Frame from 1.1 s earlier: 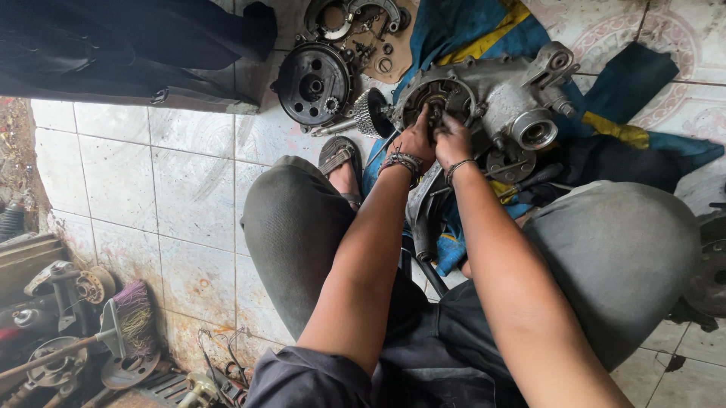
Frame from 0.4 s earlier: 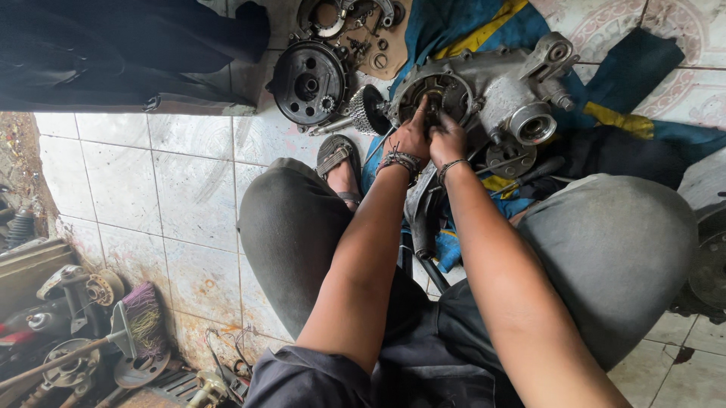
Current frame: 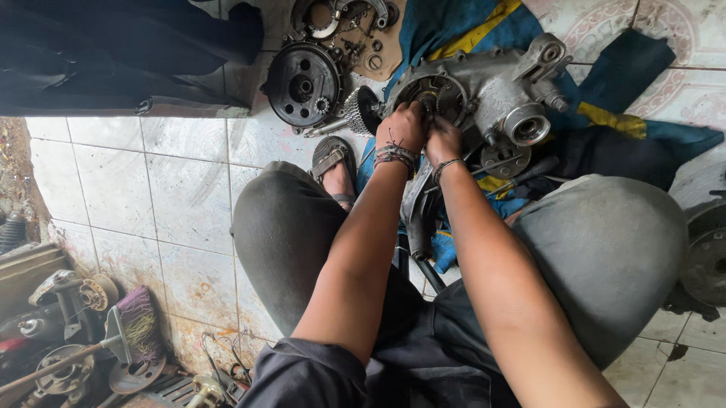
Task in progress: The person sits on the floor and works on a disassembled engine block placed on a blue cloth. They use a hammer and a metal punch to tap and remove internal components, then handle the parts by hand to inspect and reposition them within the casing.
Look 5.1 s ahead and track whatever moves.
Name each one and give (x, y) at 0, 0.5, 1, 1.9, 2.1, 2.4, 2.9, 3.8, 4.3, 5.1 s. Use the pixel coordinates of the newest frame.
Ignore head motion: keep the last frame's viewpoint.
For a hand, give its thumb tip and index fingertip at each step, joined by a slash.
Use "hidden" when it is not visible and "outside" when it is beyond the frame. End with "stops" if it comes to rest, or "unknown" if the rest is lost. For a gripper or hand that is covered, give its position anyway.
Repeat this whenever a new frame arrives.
round metal flywheel with gear: (506, 160) (506, 160) (506, 160) (506, 160) (506, 160) (498, 155) (499, 158) (602, 153) (475, 174) (405, 154)
thin metal punch rod: hidden hidden (432, 190) (436, 185) (448, 176) (463, 171) (455, 190) stops
silver engine casing: (476, 97) (476, 97) (476, 97) (473, 100) (469, 96) (469, 96) (467, 97) (464, 115) (426, 144) (426, 144)
left hand: (424, 118)/(418, 112) (428, 116)/(423, 121) (430, 107)/(421, 124) (428, 126)/(421, 132) (434, 142)/(431, 141) (444, 159)/(441, 157) (441, 156)/(439, 151) (429, 105)/(431, 96) (407, 174)/(396, 123) (410, 171)/(414, 136)
right hand: (427, 122)/(423, 113) (434, 129)/(426, 114) (426, 133)/(421, 110) (440, 158)/(440, 156) (473, 171)/(479, 169) (486, 170)/(492, 169) (479, 169)/(509, 143) (590, 116)/(619, 124) (540, 122)/(509, 101) (530, 60)/(449, 81)

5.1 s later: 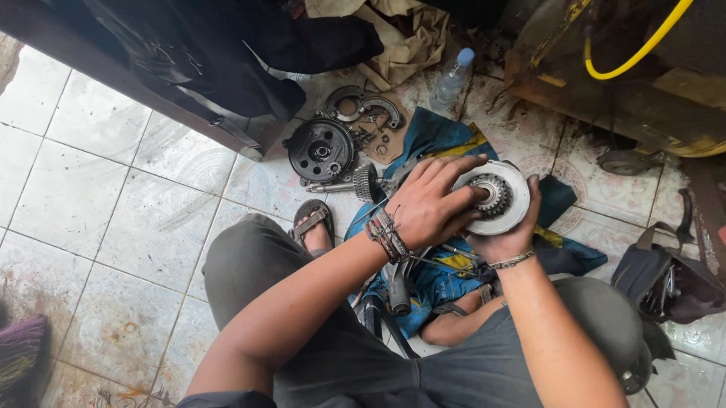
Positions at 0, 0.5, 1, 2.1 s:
round metal flywheel with gear: (491, 197) (460, 184) (445, 195) (437, 198)
left hand: (483, 211)/(485, 192) (445, 158)/(441, 160) (433, 178)/(425, 169) (416, 196)/(415, 182)
right hand: (544, 170)/(488, 171) (473, 189)/(470, 155) (456, 190)/(461, 189) (446, 203)/(456, 191)

